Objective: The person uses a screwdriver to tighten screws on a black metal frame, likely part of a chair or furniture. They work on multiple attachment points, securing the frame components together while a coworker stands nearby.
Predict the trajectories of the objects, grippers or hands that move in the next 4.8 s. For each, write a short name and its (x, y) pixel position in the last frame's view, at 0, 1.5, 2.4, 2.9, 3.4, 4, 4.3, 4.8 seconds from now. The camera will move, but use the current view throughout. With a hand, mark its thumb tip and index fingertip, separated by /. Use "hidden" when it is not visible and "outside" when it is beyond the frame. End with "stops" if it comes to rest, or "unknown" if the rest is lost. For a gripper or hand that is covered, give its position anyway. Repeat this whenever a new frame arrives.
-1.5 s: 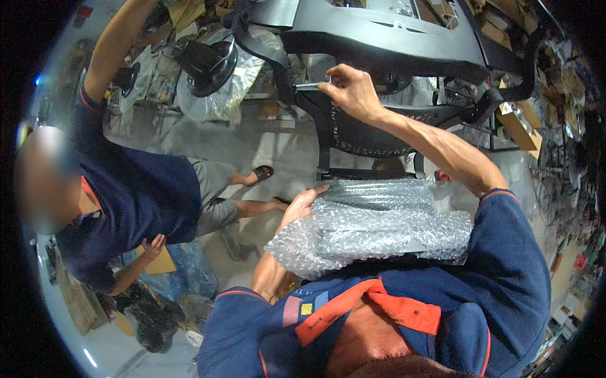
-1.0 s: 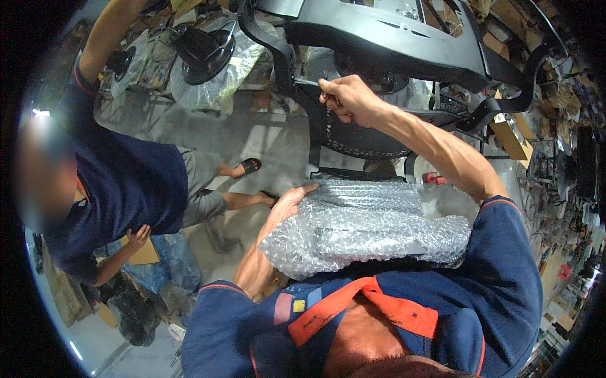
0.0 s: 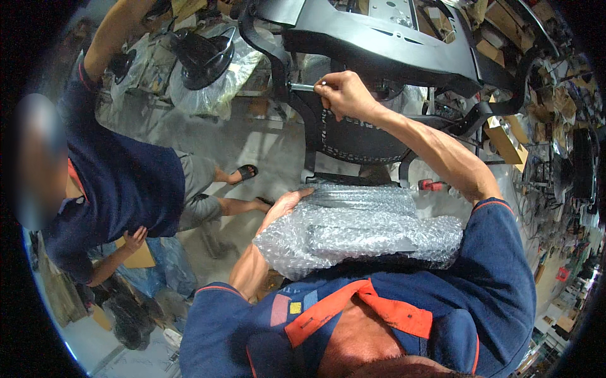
silver L-shaped hex key: (306, 88) (399, 189) (386, 169) (398, 184) (385, 191) hidden hidden hidden
black chair footrest frame with bubble wrap: (360, 200) (362, 186) (360, 160) (367, 156) (358, 161) (361, 160) (404, 177) (404, 177)
left hand: (305, 195)/(317, 197) (314, 166)/(322, 173) (324, 146)/(320, 152) (316, 138)/(316, 144) (313, 147)/(312, 152) (312, 149)/(292, 140) (435, 180)/(433, 175) unknown
right hand: (316, 89)/(318, 90) (411, 205)/(404, 199) (387, 175)/(385, 178) (397, 179)/(395, 184) (386, 199)/(384, 203) (383, 197)/(383, 197) (415, 210)/(412, 210) (422, 221)/(422, 221)

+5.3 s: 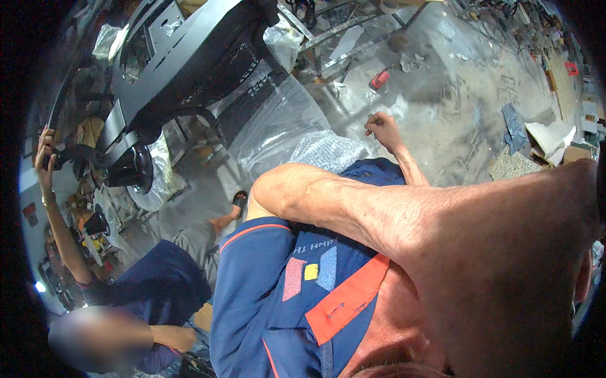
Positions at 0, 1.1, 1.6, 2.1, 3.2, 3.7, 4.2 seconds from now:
silver L-shaped hex key: hidden (294, 79) (258, 54) (265, 24) (268, 18) (268, 20) (267, 23)
black chair footrest frame with bubble wrap: (273, 125) (273, 125) (273, 125) (263, 136) (268, 133) stops
right hand: (368, 126)/(369, 125) (315, 84)/outside unknown

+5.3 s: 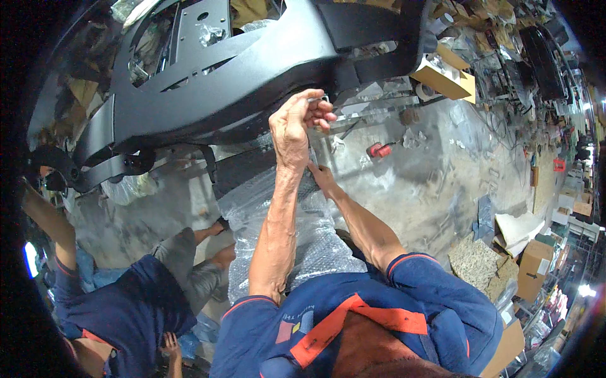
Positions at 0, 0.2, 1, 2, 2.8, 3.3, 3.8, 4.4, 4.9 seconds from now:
silver L-shaped hex key: (324, 98) (324, 97) (315, 86) (322, 89) (338, 82) (332, 83) hidden hidden (337, 113)
black chair footrest frame with bubble wrap: (265, 194) (293, 204) (281, 188) (272, 200) (273, 199) (270, 198) (266, 201) stops
left hand: (307, 95)/(321, 91) (316, 105)/(318, 102) (323, 85)/(323, 81) (331, 77)/(334, 85) (336, 84)/(336, 83) (332, 86)/(331, 83) (332, 90)/(332, 83) (334, 90)/(333, 81) (338, 84)/(336, 82)
right hand: (308, 161)/(310, 167) (306, 165)/(313, 164) (304, 165)/(306, 172) (315, 173)/(318, 177) stops

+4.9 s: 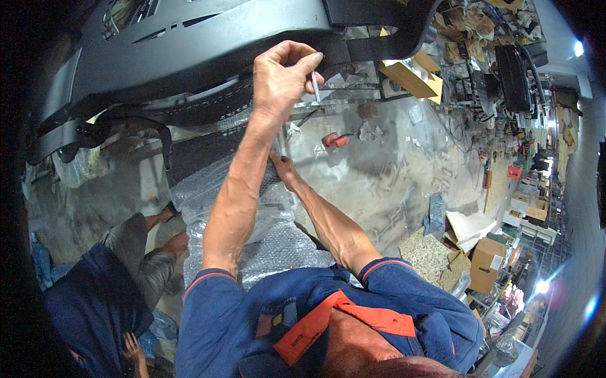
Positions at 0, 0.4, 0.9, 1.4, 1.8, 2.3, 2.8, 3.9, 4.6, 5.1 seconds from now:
silver L-shaped hex key: (314, 84) (318, 74) (285, 73) (287, 72) (289, 71) (288, 71) (289, 73) (279, 68) (279, 72) (284, 72)
left hand: (321, 56)/(319, 54) (305, 60)/(307, 53) (272, 69)/(273, 67) (271, 68)/(270, 65) (274, 66)/(273, 65) (276, 68)/(279, 65) (278, 69)/(280, 67) (266, 70)/(267, 66) (267, 79)/(270, 82) (270, 75)/(265, 74)
right hand: (271, 151)/(274, 161) (270, 151)/(275, 162) (271, 153)/(275, 165) (273, 153)/(277, 164) (272, 154)/(275, 166) (271, 156)/(281, 166) (272, 164)/(279, 174) (269, 165)/(274, 175) (270, 166)/(276, 174) (272, 164)/(280, 173)

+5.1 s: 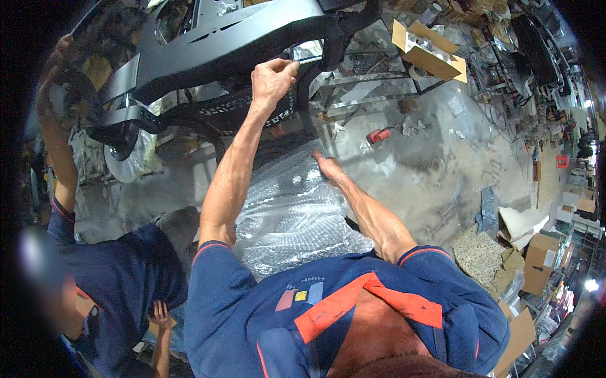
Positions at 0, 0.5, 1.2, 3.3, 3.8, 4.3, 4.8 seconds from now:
left hand: (295, 64)/(292, 65) (295, 61)/(294, 60) (299, 60)/(302, 63) (300, 64)/(304, 64) stops

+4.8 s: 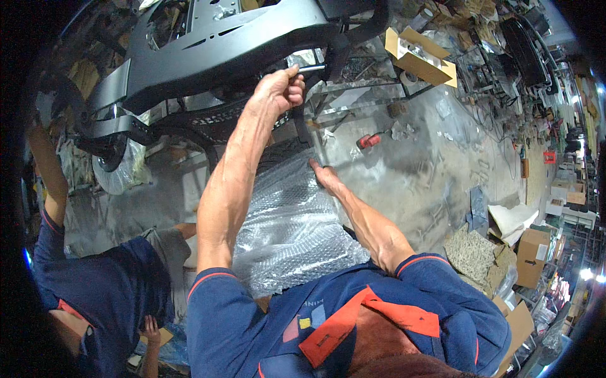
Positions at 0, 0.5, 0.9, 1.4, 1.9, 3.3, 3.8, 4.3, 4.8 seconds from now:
left hand: (295, 65)/(301, 77) (303, 73)/(303, 70) (300, 70)/(304, 80) (298, 78)/(294, 77) (298, 74)/(296, 73) (291, 68)/(293, 79) (291, 77)/(290, 74) (288, 76)/(289, 72) (294, 80)/(294, 80)

